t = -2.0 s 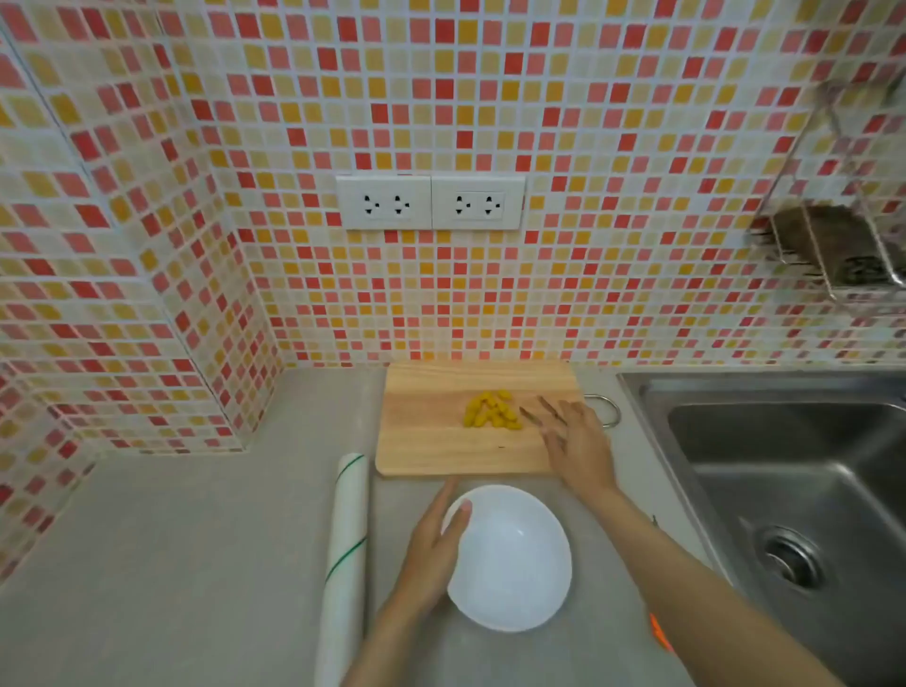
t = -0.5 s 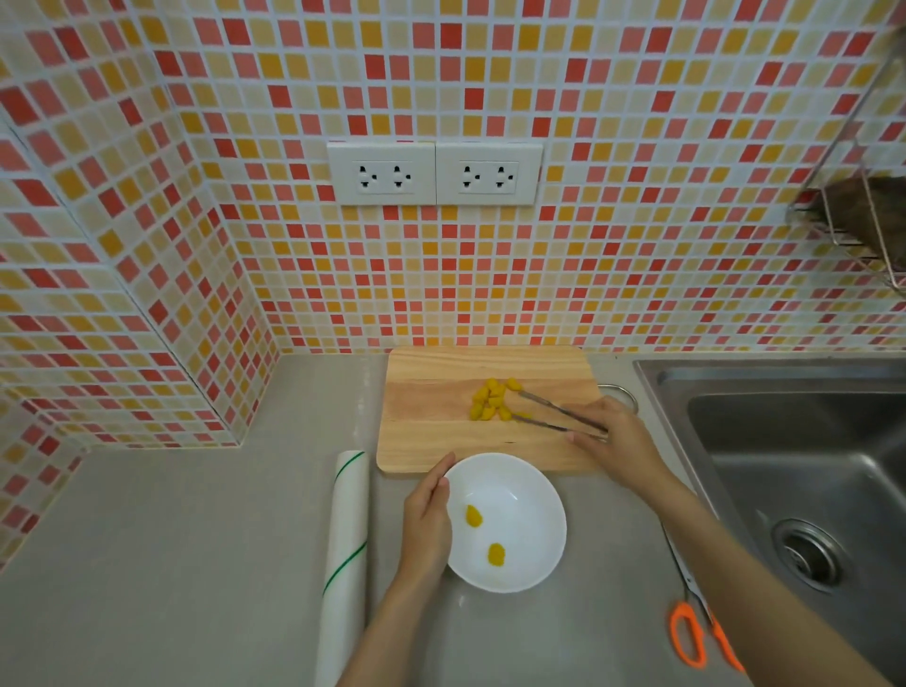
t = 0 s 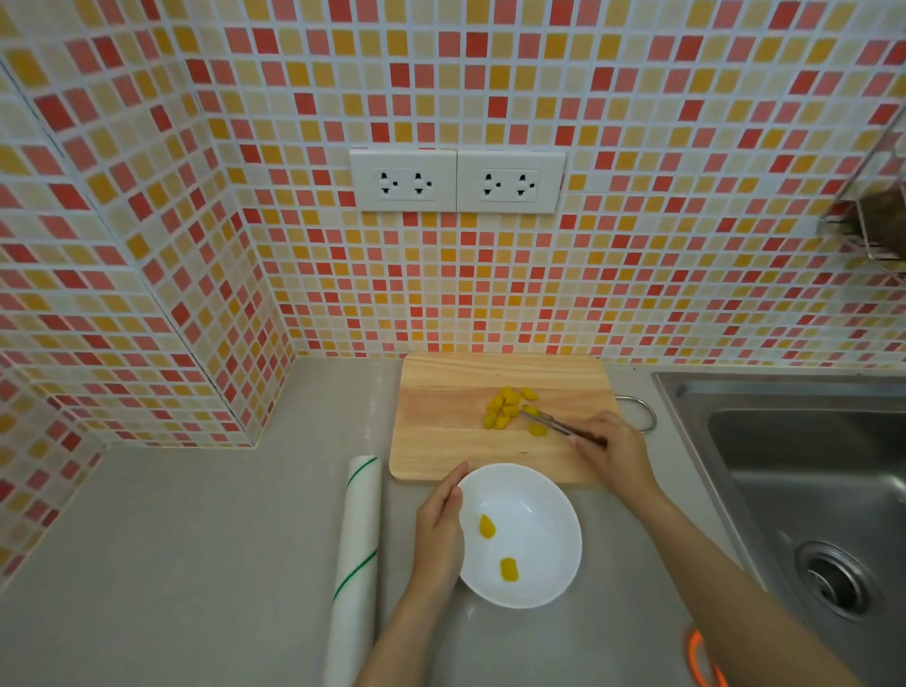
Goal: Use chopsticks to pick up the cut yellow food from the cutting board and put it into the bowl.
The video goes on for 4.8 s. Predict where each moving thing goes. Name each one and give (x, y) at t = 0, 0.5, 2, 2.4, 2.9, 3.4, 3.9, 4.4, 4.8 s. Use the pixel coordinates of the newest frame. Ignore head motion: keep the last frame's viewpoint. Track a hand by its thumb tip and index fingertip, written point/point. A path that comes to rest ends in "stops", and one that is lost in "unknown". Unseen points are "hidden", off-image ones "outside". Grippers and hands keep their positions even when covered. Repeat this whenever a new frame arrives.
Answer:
metal tongs: (565, 428) (565, 447) (567, 416) (545, 418) (569, 477) (561, 444) (575, 486) (513, 420) (527, 439)
yellow food piece: (531, 411) (520, 524) stops
yellow food piece: hidden hidden hidden (509, 403) (516, 570) stops
yellow food piece: (538, 429) (538, 429) (538, 429) (538, 429) (538, 429) (533, 435) (532, 561) stops
right hand: (569, 440)/(567, 425) (568, 468)/(559, 431) (569, 431)/(569, 420) (553, 425)/(547, 415) (576, 499)/(566, 464) (571, 452)/(565, 444) (584, 511)/(573, 473) (520, 435)/(517, 416) (537, 454)/(531, 430)

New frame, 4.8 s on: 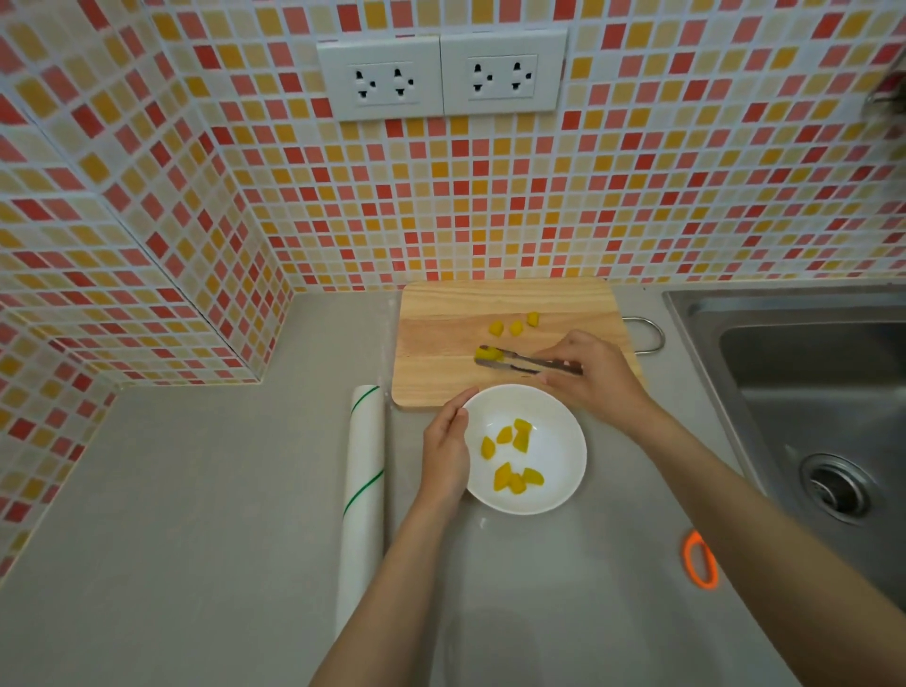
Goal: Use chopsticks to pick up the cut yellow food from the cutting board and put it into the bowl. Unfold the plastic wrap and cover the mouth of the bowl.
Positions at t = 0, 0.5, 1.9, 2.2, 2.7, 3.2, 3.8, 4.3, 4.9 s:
metal tongs: (528, 361) (572, 350) (601, 354) (571, 329) (575, 357) (595, 405) (587, 362) (601, 401) (601, 401)
roll of plastic wrap with green stripe: (362, 500) (362, 500) (362, 500) (362, 500) (362, 500) (362, 500) (362, 500) (353, 558) (341, 604)
yellow food piece: (532, 319) (532, 319) (532, 319) (532, 319) (536, 338) hidden hidden hidden hidden
left hand: (465, 412)/(482, 391) (464, 413)/(480, 392) (468, 410)/(484, 391) (469, 409)/(487, 389) (468, 409)/(487, 390) (468, 410)/(486, 394) (424, 386)/(440, 371) (338, 480)/(328, 448) (345, 478)/(392, 457)
right hand: (538, 376)/(532, 352) (575, 368)/(578, 337) (603, 371)/(605, 338) (572, 339)/(572, 335) (579, 370)/(578, 355) (600, 422)/(598, 387) (585, 377)/(611, 361) (394, 482)/(399, 438) (390, 469)/(384, 437)

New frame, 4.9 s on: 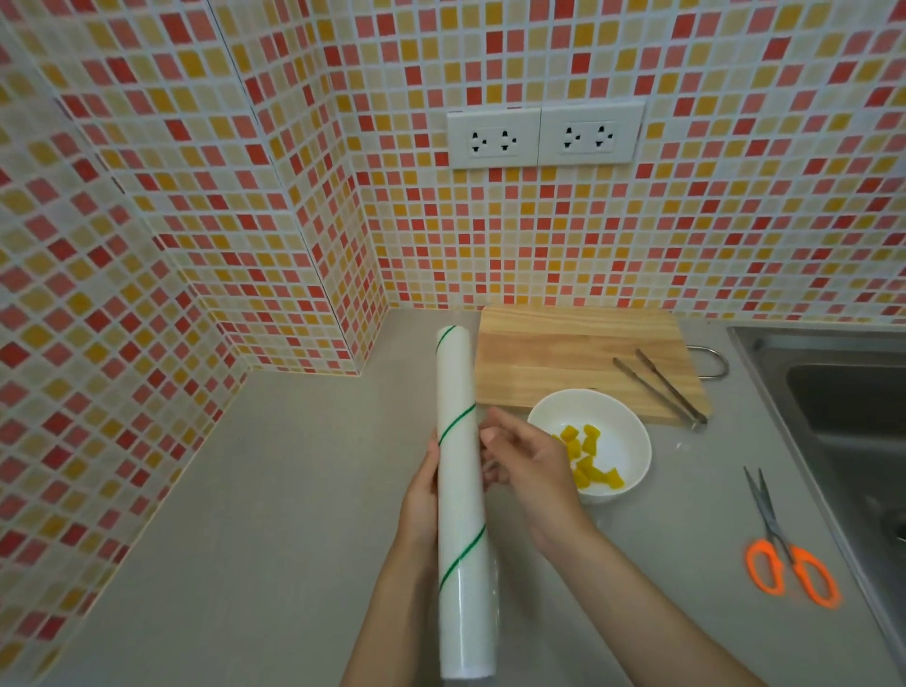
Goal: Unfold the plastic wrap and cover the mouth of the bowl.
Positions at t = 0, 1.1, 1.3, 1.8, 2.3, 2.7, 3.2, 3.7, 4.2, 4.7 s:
roll of plastic wrap with green stripe: (462, 496) (515, 512) (504, 499) (537, 463) (573, 455) (564, 427) (578, 405) (555, 416) (594, 418) (579, 405)
clear sheet of plastic wrap: hidden (541, 403) (538, 405) (586, 400) (592, 443) (560, 463) (540, 470) (560, 471) (600, 452) (569, 462)
left hand: (444, 438)/(480, 430) (499, 475)/(522, 452) (497, 477)/(503, 445) (552, 435)/(543, 417) (547, 392)/(579, 401) (529, 378)/(558, 385) (529, 368)/(560, 378) (516, 370)/(547, 384) (548, 370)/(562, 389) (513, 354)/(544, 356)
right hand: (483, 432)/(479, 407) (565, 387)/(558, 397) (573, 369)/(569, 378) (638, 340)/(630, 348) (647, 361)/(636, 362) (553, 540)/(548, 548) (612, 453)/(537, 477) (615, 404)/(609, 417) (662, 395)/(651, 401) (563, 501)/(524, 497)

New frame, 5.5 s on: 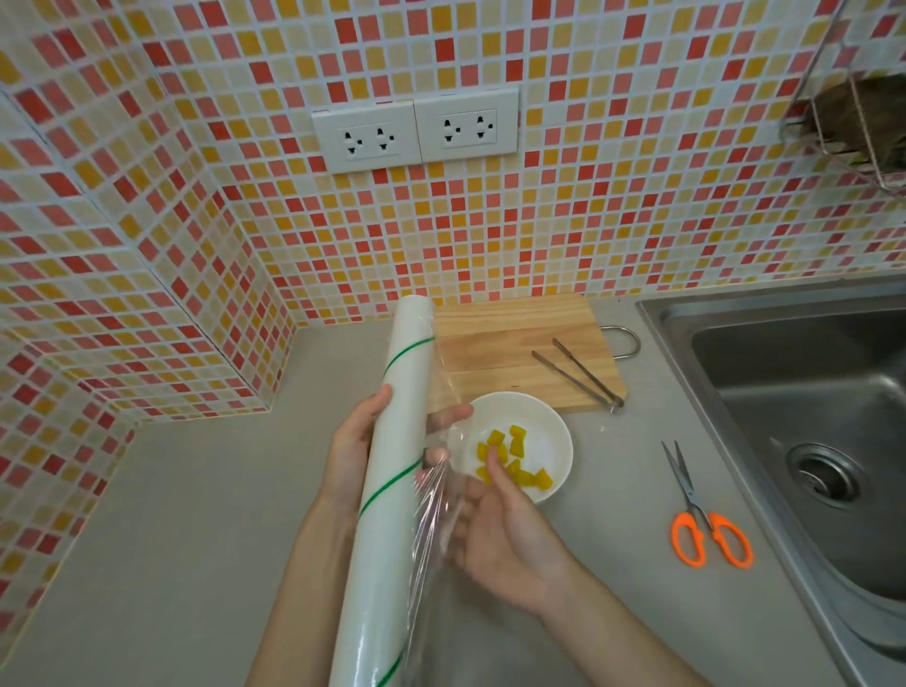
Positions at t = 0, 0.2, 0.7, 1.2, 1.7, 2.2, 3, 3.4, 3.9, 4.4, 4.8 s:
roll of plastic wrap with green stripe: (389, 490) (381, 493) (391, 495) (412, 464) (426, 476) (426, 487) (430, 485) (432, 485) (429, 488) (393, 492) (394, 493)
clear sheet of plastic wrap: (439, 496) (444, 502) (465, 488) (503, 463) (509, 459) (506, 469) (510, 463) (511, 464) (508, 465) (499, 467) (498, 470)
left hand: (400, 387)/(451, 389) (390, 390)/(434, 385) (414, 400)/(427, 398) (427, 379)/(388, 334) (427, 400)/(422, 363) (434, 413)/(422, 378) (436, 412)/(423, 378) (437, 411)/(423, 377) (428, 434)/(412, 386) (407, 427)/(363, 397) (391, 434)/(366, 394)
right hand: (477, 446)/(423, 480) (474, 433)/(476, 455) (522, 415)/(502, 445) (566, 370)/(549, 369) (578, 404)/(570, 417) (546, 429)/(542, 399) (575, 387)/(534, 376) (507, 470)/(529, 370) (515, 507)/(520, 386) (517, 510)/(518, 389) (516, 485)/(526, 378)

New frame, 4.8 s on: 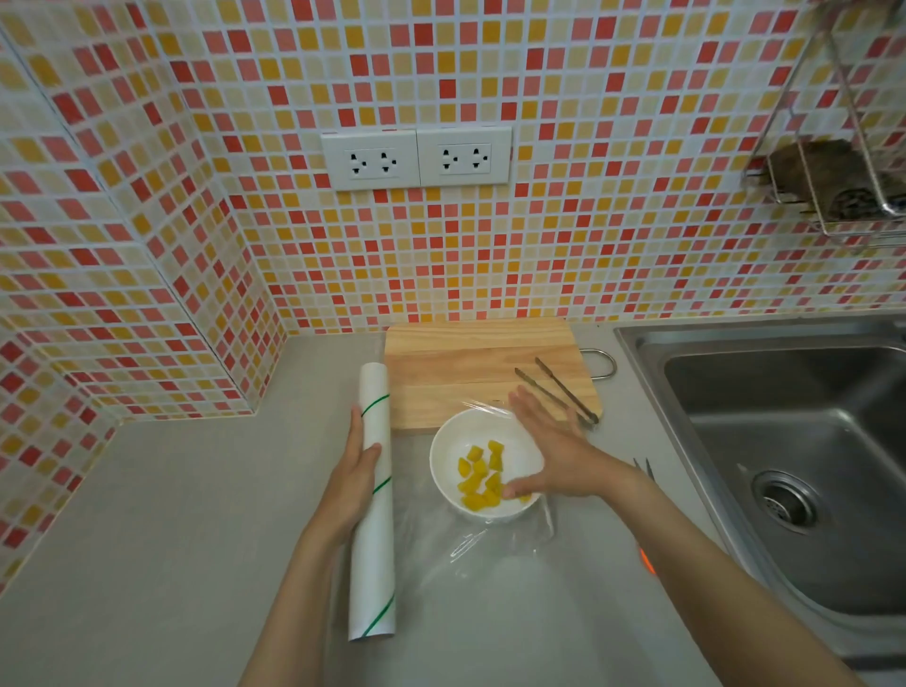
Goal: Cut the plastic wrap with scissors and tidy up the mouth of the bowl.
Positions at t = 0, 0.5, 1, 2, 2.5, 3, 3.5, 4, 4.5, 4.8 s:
roll of plastic wrap with green stripe: (375, 497) (376, 496) (379, 499) (379, 499) (375, 505) (369, 503) (357, 508) (353, 512) (340, 516) (330, 522)
orange-handled scissors: (647, 479) (663, 514) (669, 525) (445, 599) (419, 570) (391, 528) (367, 491) (368, 447) (369, 420) (363, 407)
left hand: (376, 439)/(354, 400) (374, 439)/(354, 399) (374, 442)/(353, 405) (372, 447)/(352, 408) (370, 453)/(351, 414) (360, 449)/(343, 413) (347, 451)/(330, 414) (342, 455)/(325, 417) (331, 456)/(314, 414) (323, 459)/(306, 415)
right hand: (495, 490)/(508, 391) (665, 547)/(659, 492) (672, 536)/(684, 526) (432, 596)/(449, 612) (406, 567)/(437, 590) (381, 516)/(405, 546) (363, 470)/(383, 510) (363, 431)/(379, 468) (365, 400)/(377, 441) (355, 382)/(369, 421)

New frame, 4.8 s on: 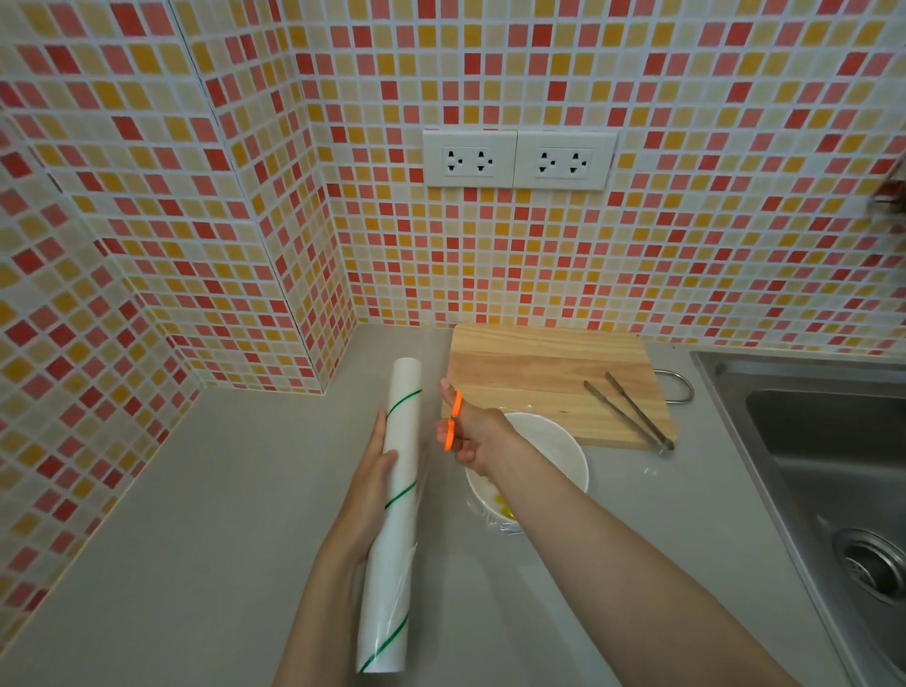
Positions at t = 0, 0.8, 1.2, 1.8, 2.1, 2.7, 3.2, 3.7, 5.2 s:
white bowl: (528, 469) (528, 469) (528, 469) (528, 469) (536, 462) (546, 490) stops
orange-handled scissors: (457, 402) (639, 445) (663, 522) (653, 517) (667, 518) stops
clear sheet of plastic wrap: (538, 460) (538, 460) (538, 460) (538, 460) (537, 469) (542, 498) (542, 492) (540, 494) (551, 493)
left hand: (393, 447)/(380, 402) (417, 472)/(390, 424) (422, 481)/(387, 437) (466, 470)/(452, 453) (469, 448)/(472, 447) (495, 423)/(474, 453) (485, 425)/(470, 455) (484, 432)/(480, 456) (468, 483)/(481, 456)
right hand: (431, 376)/(440, 416) (620, 453)/(622, 456) (658, 546)/(667, 532) (643, 517)/(659, 469) (552, 440)/(575, 407) (559, 415)/(552, 393) (567, 420)/(562, 441) (578, 432)/(567, 443) (628, 457)/(563, 446)

